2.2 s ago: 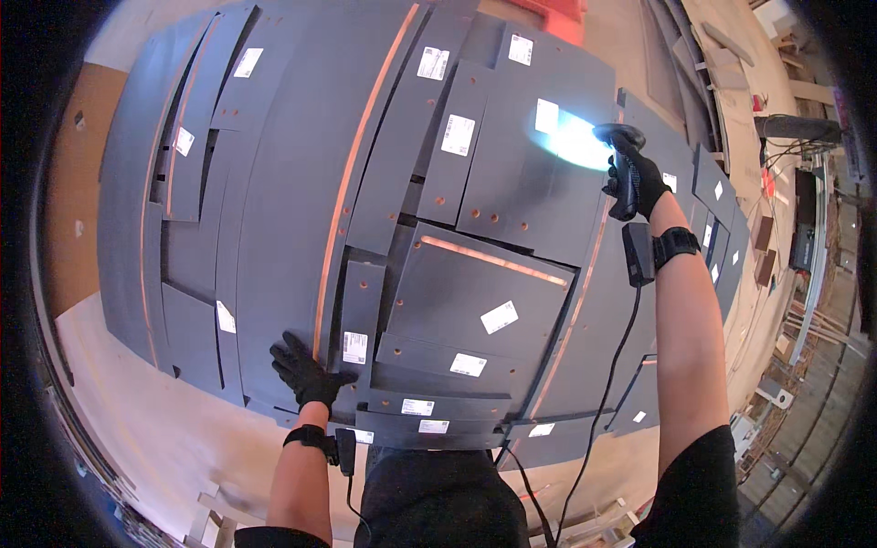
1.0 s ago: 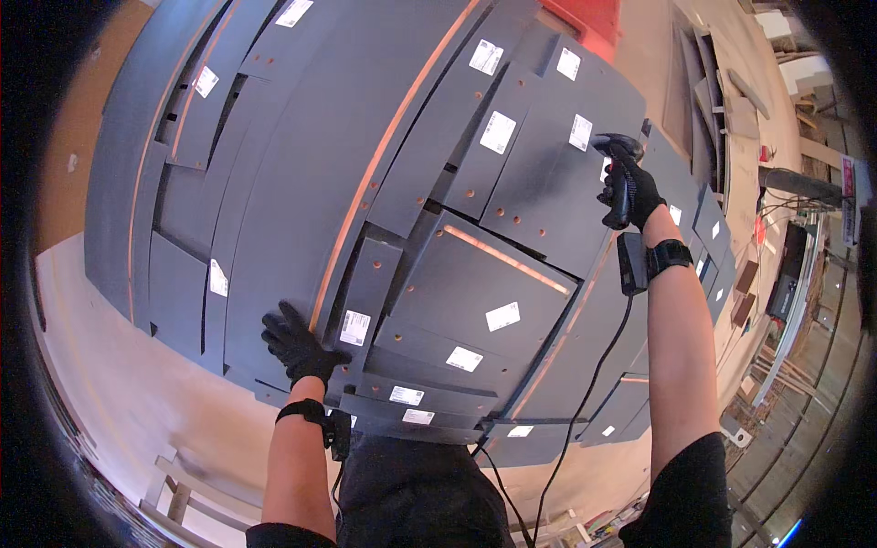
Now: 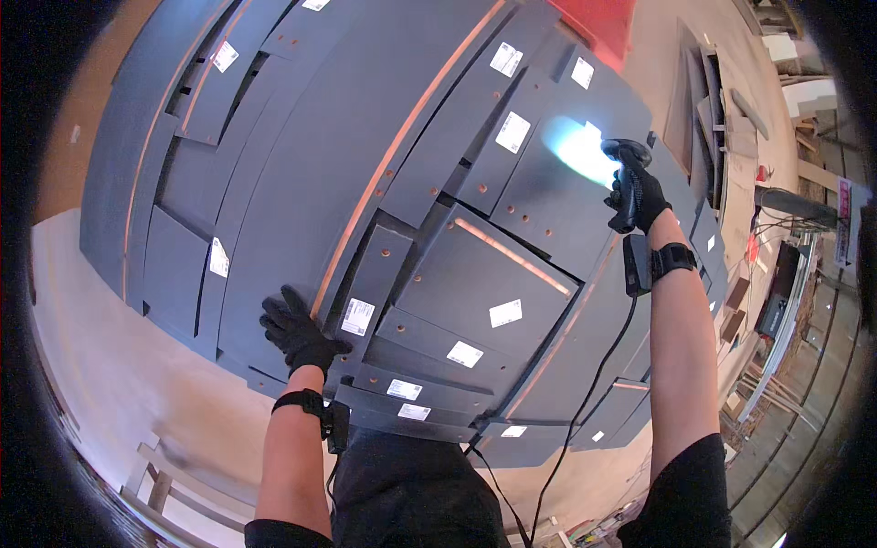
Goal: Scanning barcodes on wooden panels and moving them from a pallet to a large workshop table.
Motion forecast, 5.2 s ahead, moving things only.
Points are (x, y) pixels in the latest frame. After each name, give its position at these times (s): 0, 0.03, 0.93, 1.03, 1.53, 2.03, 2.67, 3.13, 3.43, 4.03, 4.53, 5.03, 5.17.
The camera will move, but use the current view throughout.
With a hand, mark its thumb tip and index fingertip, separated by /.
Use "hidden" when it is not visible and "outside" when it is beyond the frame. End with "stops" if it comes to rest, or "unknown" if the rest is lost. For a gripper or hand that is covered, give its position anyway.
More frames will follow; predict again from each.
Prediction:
black handheld barcode scanner: (628, 171) (629, 172) (619, 80) (616, 78) (618, 77) (559, 159) (559, 167) (561, 157) (553, 94) (549, 55) (549, 54) (431, 327) (413, 351)
right hand: (626, 154)/(618, 170) (626, 154)/(618, 171) (620, 74)/(606, 84) (616, 69)/(604, 80) (617, 68)/(607, 75) (559, 152)/(549, 163) (563, 155)/(547, 174) (566, 150)/(551, 164) (555, 84)/(540, 93) (538, 51)/(535, 59) (535, 49)/(529, 52) (433, 343)/(428, 349) (414, 371)/(415, 374)

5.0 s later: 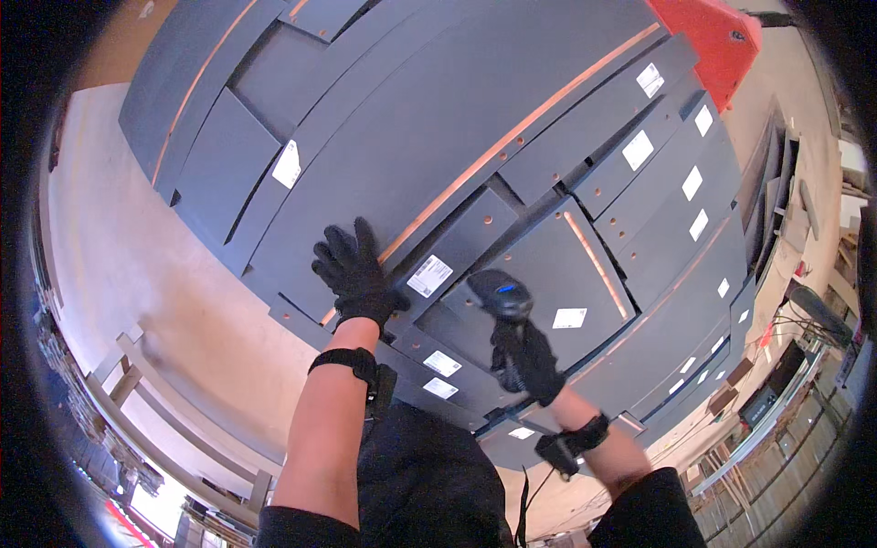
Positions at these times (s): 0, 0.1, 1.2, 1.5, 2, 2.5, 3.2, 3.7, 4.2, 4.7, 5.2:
black handheld barcode scanner: (504, 310) (477, 329) (456, 340) (472, 358) (436, 372) (344, 306) (349, 305) (296, 180) (385, 290) (376, 308) (370, 298)
right hand: (503, 327)/(493, 331) (472, 350)/(469, 353) (441, 368)/(445, 363) (458, 378)/(458, 378) (402, 382)/(413, 365) (319, 319)/(336, 307) (327, 318)/(358, 317) (275, 213)/(316, 206) (347, 300)/(363, 306) (350, 296)/(384, 311) (351, 294)/(378, 311)

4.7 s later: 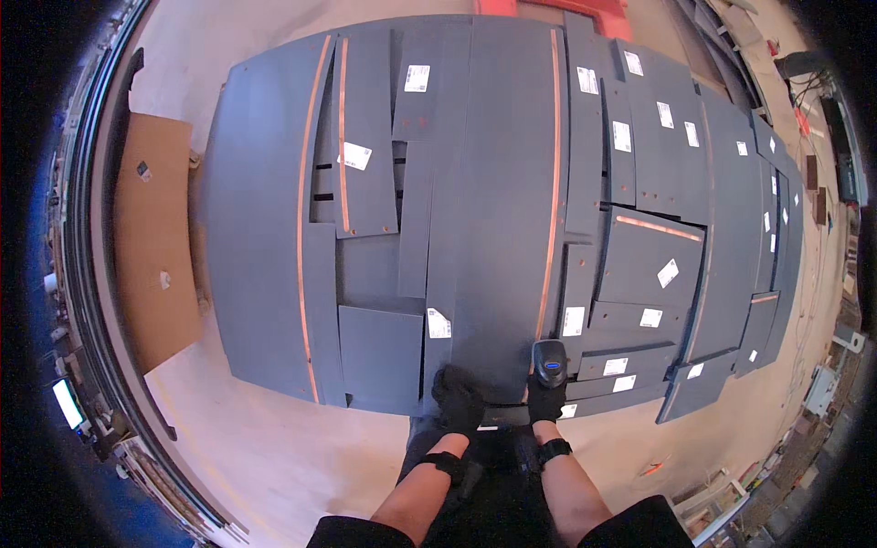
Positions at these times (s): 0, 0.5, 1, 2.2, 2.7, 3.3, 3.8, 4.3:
black handheld barcode scanner: (550, 367) (541, 365) (552, 371) (580, 362) (475, 437) (623, 335) (571, 209) (564, 139)
long wide gray grooved panel: (507, 189) (507, 189) (512, 193) (526, 200) (499, 191) (523, 206) (533, 197) (528, 204)
left hand: (469, 387)/(455, 371) (460, 384)/(449, 366) (463, 395)/(456, 377) (513, 387)/(508, 374) (507, 301)/(489, 255) (498, 283)/(483, 251) (493, 260)/(471, 234) (428, 369)/(420, 360)
right hand: (529, 373)/(555, 366) (529, 371)/(551, 368) (536, 385)/(562, 381) (561, 381)/(565, 373) (474, 446)/(489, 399) (602, 357)/(602, 343) (557, 233)/(565, 229) (553, 131)/(558, 148)

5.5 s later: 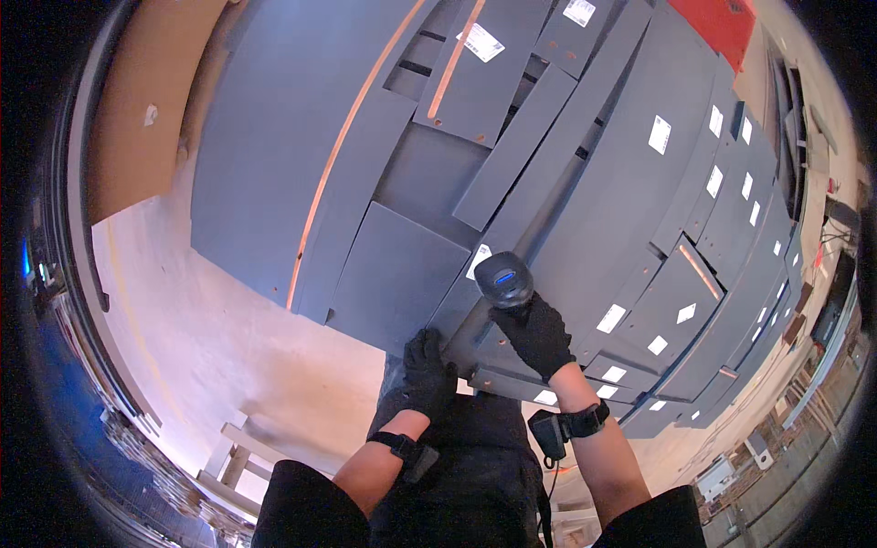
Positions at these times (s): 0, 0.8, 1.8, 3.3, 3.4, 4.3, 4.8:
black handheld barcode scanner: (506, 285) (589, 203) (622, 40) (568, 153) (569, 153) (536, 61) (537, 57)
narrow gray strip panel: (515, 147) (515, 147) (526, 124) (499, 161) stops
left hand: (450, 365)/(433, 332) (428, 279)/(414, 263) (485, 218)/(474, 171) (397, 266)/(384, 257) (399, 267)/(385, 257) (387, 250)/(389, 248) (389, 246)/(392, 246)
right hand: (491, 314)/(509, 299) (573, 204)/(576, 216) (614, 31)/(609, 45) (554, 168)/(566, 178) (555, 168)/(565, 177) (522, 50)/(530, 75) (520, 55)/(529, 74)

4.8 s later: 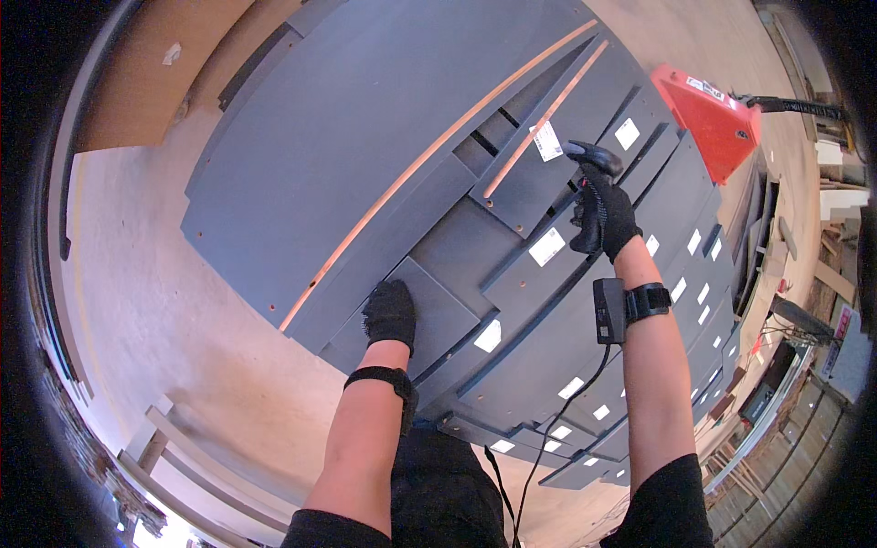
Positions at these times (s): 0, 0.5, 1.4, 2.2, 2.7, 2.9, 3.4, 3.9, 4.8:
black handheld barcode scanner: (593, 178) (502, 310) (467, 341) (469, 364) (471, 358) (475, 356) (463, 371) (465, 364) (440, 352)
small square gray panel: (425, 322) (425, 322) (395, 334) (415, 326) (437, 316) (435, 320) (421, 337) (411, 340) (411, 340)
narrow gray panel with drill holes: (385, 249) (385, 249) (385, 249) (385, 249) (385, 249) (385, 249) (385, 249) (389, 247) (393, 266)
left hand: (398, 293)/(397, 291) (379, 343)/(375, 325) (420, 408)/(390, 380) (371, 362)/(358, 344) (395, 331)/(386, 305) (398, 318)/(388, 285) (375, 321)/(370, 291) (374, 296)/(335, 269) (347, 308)/(348, 288)
right hand: (584, 173)/(579, 187) (494, 320)/(491, 321) (465, 364)/(478, 325) (453, 388)/(457, 383) (452, 377)/(461, 374) (457, 374)/(459, 377) (445, 390)/(458, 386) (446, 386)/(456, 379) (425, 377)/(436, 366)

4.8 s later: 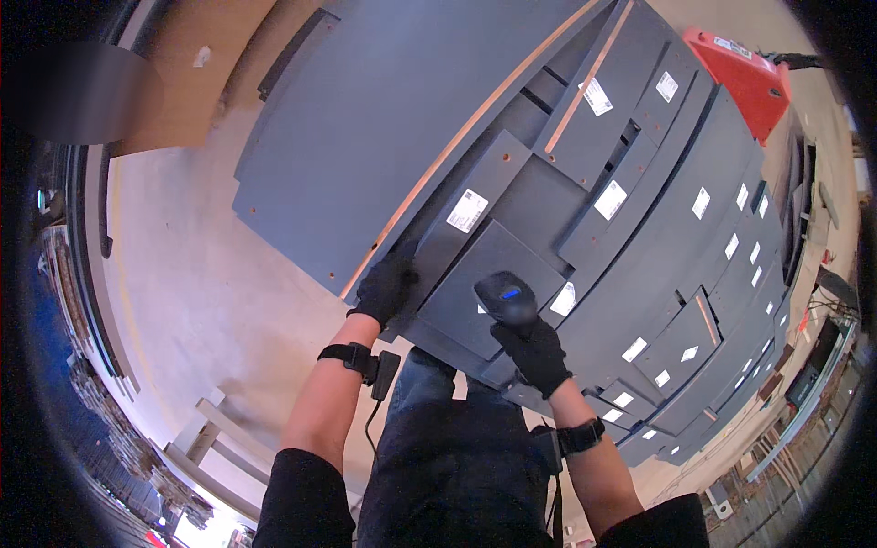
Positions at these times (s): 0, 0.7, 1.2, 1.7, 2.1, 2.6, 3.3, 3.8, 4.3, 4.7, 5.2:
black handheld barcode scanner: (508, 306) (502, 221) (515, 271) (551, 295) (543, 311) (482, 267) (428, 197) (393, 231) (370, 222) (369, 220) (369, 210)
large gray grooved panel: (391, 96) (391, 96) (391, 96) (391, 96) (411, 76) (361, 24) (374, 35) (398, 58) (377, 33) stops
left hand: (409, 272)/(409, 253) (402, 240)/(394, 233) (449, 178)/(434, 176) (410, 245)/(394, 233) (347, 294)/(337, 265) (253, 372)/(233, 302) (220, 249)/(225, 191) (256, 178)/(262, 159) (263, 251)/(266, 239) (260, 288)/(263, 279) (256, 300)/(257, 291)
right hand: (494, 331)/(504, 323) (487, 244)/(499, 240) (497, 300)/(509, 294) (535, 321)/(542, 317) (526, 336)/(535, 332) (452, 301)/(464, 296) (402, 223)/(416, 231) (378, 255)/(401, 251) (354, 246)/(375, 248) (353, 243)/(374, 243) (346, 235)/(376, 229)

